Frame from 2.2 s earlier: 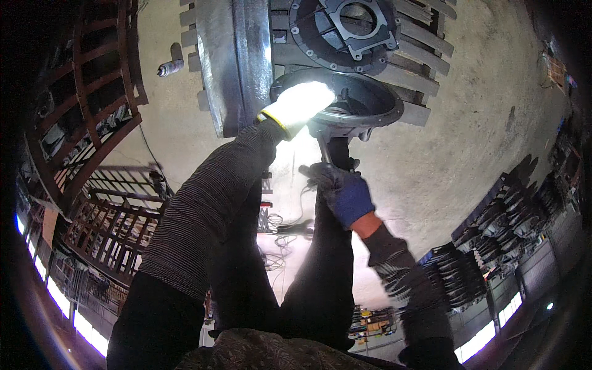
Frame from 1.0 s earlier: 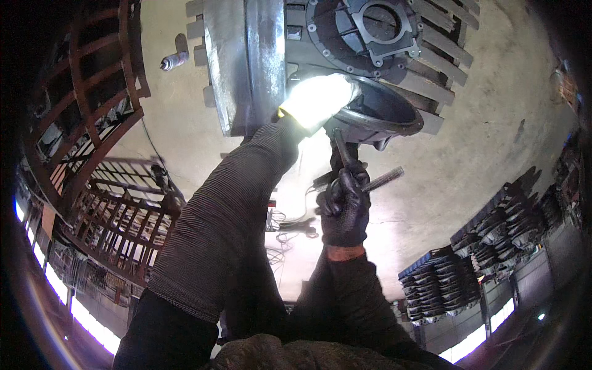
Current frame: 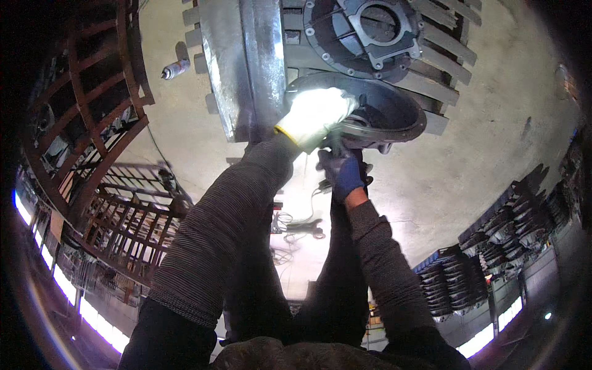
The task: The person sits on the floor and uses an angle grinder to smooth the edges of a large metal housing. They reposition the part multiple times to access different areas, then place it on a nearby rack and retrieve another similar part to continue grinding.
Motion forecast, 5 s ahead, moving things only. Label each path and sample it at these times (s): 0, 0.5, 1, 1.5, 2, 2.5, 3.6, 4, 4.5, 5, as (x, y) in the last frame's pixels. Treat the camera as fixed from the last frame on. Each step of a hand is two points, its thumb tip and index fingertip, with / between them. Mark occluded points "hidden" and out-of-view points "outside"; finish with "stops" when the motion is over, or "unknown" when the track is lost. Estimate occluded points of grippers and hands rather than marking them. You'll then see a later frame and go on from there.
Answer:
gray cast metal bell housing: (357, 111) (359, 110) (358, 106) (368, 101) (361, 111) (373, 100) (349, 109) (350, 108) (360, 108) (362, 111)
metal T-handle wrench: (336, 148) (344, 202) (299, 167) (302, 164) (306, 161) (374, 176) (381, 169) (382, 171) (434, 163) (420, 105)
left hand: (344, 112)/(348, 104) (346, 103)/(347, 99) (305, 109)/(311, 84) (374, 127)/(377, 113) (297, 96)/(306, 89) (376, 103)/(380, 86) (353, 137)/(348, 135) (355, 135)/(348, 129) (357, 141)/(345, 126) (359, 140)/(352, 120)
right hand: (321, 156)/(320, 153) (345, 237)/(336, 219) (294, 179)/(293, 175) (293, 175)/(293, 169) (294, 174)/(297, 169) (374, 201)/(381, 184) (373, 159)/(368, 155) (384, 200)/(378, 189) (437, 169)/(437, 156) (403, 121)/(405, 117)

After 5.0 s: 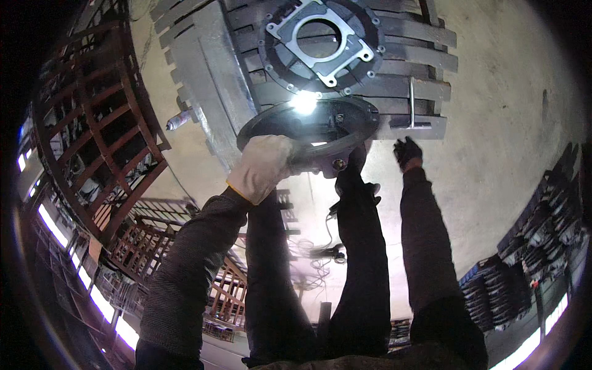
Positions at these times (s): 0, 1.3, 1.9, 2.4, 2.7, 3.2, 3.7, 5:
gray cast metal bell housing: (310, 137) (142, 292) (122, 289) (84, 279) (76, 277) (79, 245) (87, 219) (82, 178)
left hand: (310, 167)/(304, 147) (167, 345)/(167, 333) (131, 303)/(133, 300) (100, 285)/(97, 277) (81, 275)/(82, 270) (69, 258)/(70, 252) (68, 230)/(69, 225) (81, 181)/(81, 174)
right hand: (397, 131)/(399, 127) (208, 260)/(210, 247) (126, 263)/(126, 254) (79, 266)/(83, 261) (79, 269)/(80, 260) (97, 214)/(96, 203) (118, 191)/(121, 186) (87, 150)/(91, 147)

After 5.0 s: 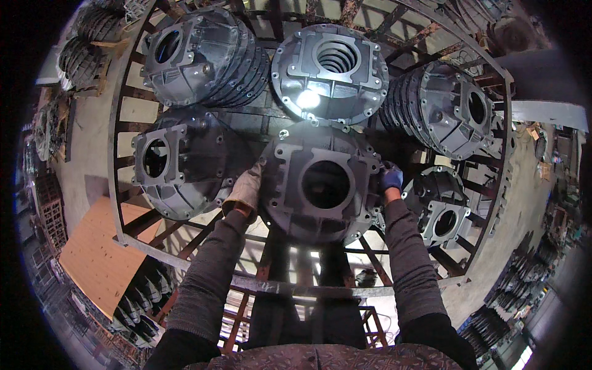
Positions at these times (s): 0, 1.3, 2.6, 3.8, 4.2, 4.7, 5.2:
left hand: (256, 177)/(261, 165) (309, 190)/(278, 168) (334, 205)/(336, 198) (342, 203)/(339, 205) (343, 202)/(339, 205) (342, 200)/(338, 202) (344, 203)/(334, 198)
right hand: (376, 162)/(380, 163) (322, 81)/(331, 73) (313, 93)/(322, 89) (312, 96)/(316, 91) (322, 98)/(322, 98) (337, 131)/(344, 122) (381, 303)/(385, 299)

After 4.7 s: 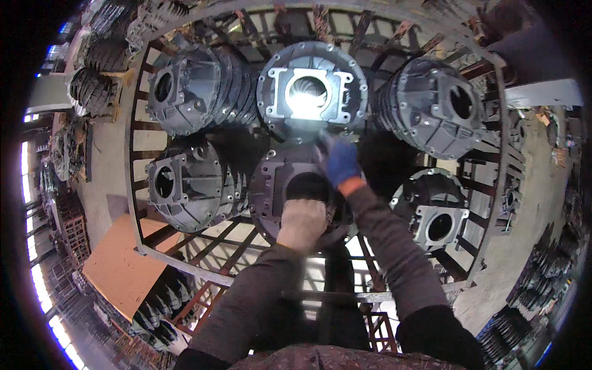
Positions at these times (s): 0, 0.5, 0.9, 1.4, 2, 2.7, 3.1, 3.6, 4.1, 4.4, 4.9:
gray cast metal bell housing: hidden (503, 197) (503, 197) (503, 197) (503, 197) (503, 197) (503, 197) (503, 197) (503, 197) (496, 193) (499, 209)
left hand: (322, 211)/(319, 213) (321, 214)/(313, 210) (314, 233)/(316, 220) (271, 283)/(270, 274) (359, 285)/(354, 283) (469, 271)/(463, 271) (459, 270)/(451, 270) (467, 252)/(465, 251) (459, 317)/(455, 318) (465, 322)/(462, 325) (459, 327)/(456, 328)
right hand: (313, 148)/(319, 139) (377, 309)/(382, 304) (347, 340)/(351, 337) (324, 346)/(322, 344) (356, 351)/(355, 352) (417, 340)/(414, 335) (470, 325)/(468, 325) (464, 313)/(460, 313) (507, 239)/(506, 236) (495, 202)/(494, 202) (502, 205)/(502, 196)

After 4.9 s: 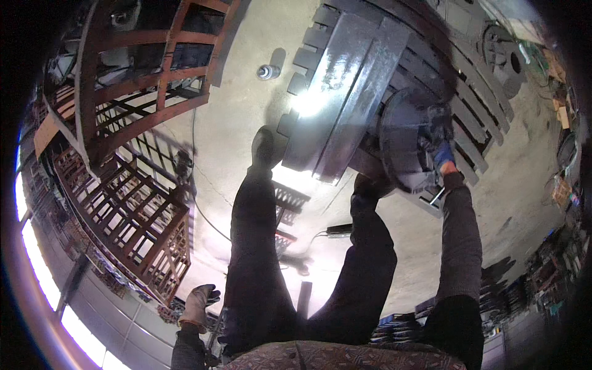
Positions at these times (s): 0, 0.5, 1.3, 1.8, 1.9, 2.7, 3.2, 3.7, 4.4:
gray cast metal bell housing: (414, 141) (344, 136) (334, 124) (341, 121) stops
corded angle grinder: (341, 229) (341, 229) (354, 231) (361, 231) (358, 230) (347, 258) (302, 335) (295, 324) (347, 316)
left hand: (210, 288)/(214, 286) (188, 250)/(192, 248) (300, 198)/(303, 177) (302, 219)/(309, 198) (301, 232)/(308, 213) (316, 275)/(328, 272) (309, 317)/(326, 312) (310, 315)/(317, 309) (226, 285)/(232, 288)
right hand: (424, 136)/(432, 122) (345, 157)/(350, 151) (333, 151)/(334, 140) (357, 221)/(360, 223) (351, 227)/(353, 229) (348, 247)/(347, 237) (307, 317)/(313, 298) (314, 293)/(314, 288) (356, 294)/(367, 293)

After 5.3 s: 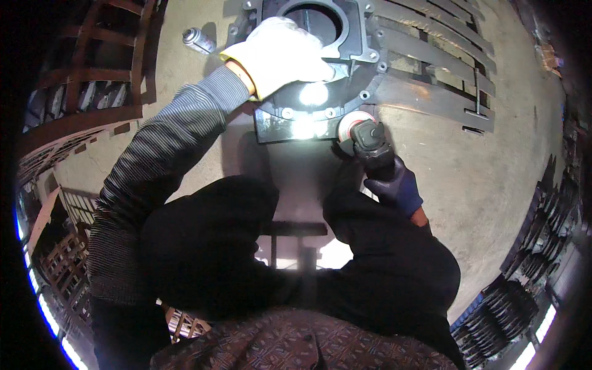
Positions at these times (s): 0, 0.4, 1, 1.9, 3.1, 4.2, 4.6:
gray cast metal bell housing: (310, 44) (309, 51) (308, 57) (297, 56) (296, 57) (297, 51) (295, 51)
corded angle grinder: (372, 148) (345, 148) (346, 144) (351, 147) (350, 147) (357, 145) (355, 144)
left hand: (326, 71)/(307, 47) (332, 76)/(308, 52) (332, 72)/(305, 48) (324, 76)/(327, 60) (321, 65)/(343, 53) (292, 62)/(306, 47) (299, 73)/(313, 61)
right hand: (366, 180)/(376, 155) (349, 182)/(359, 150) (347, 177)/(360, 148) (353, 184)/(366, 149) (351, 181)/(365, 149) (355, 182)/(369, 152) (355, 181)/(370, 151)

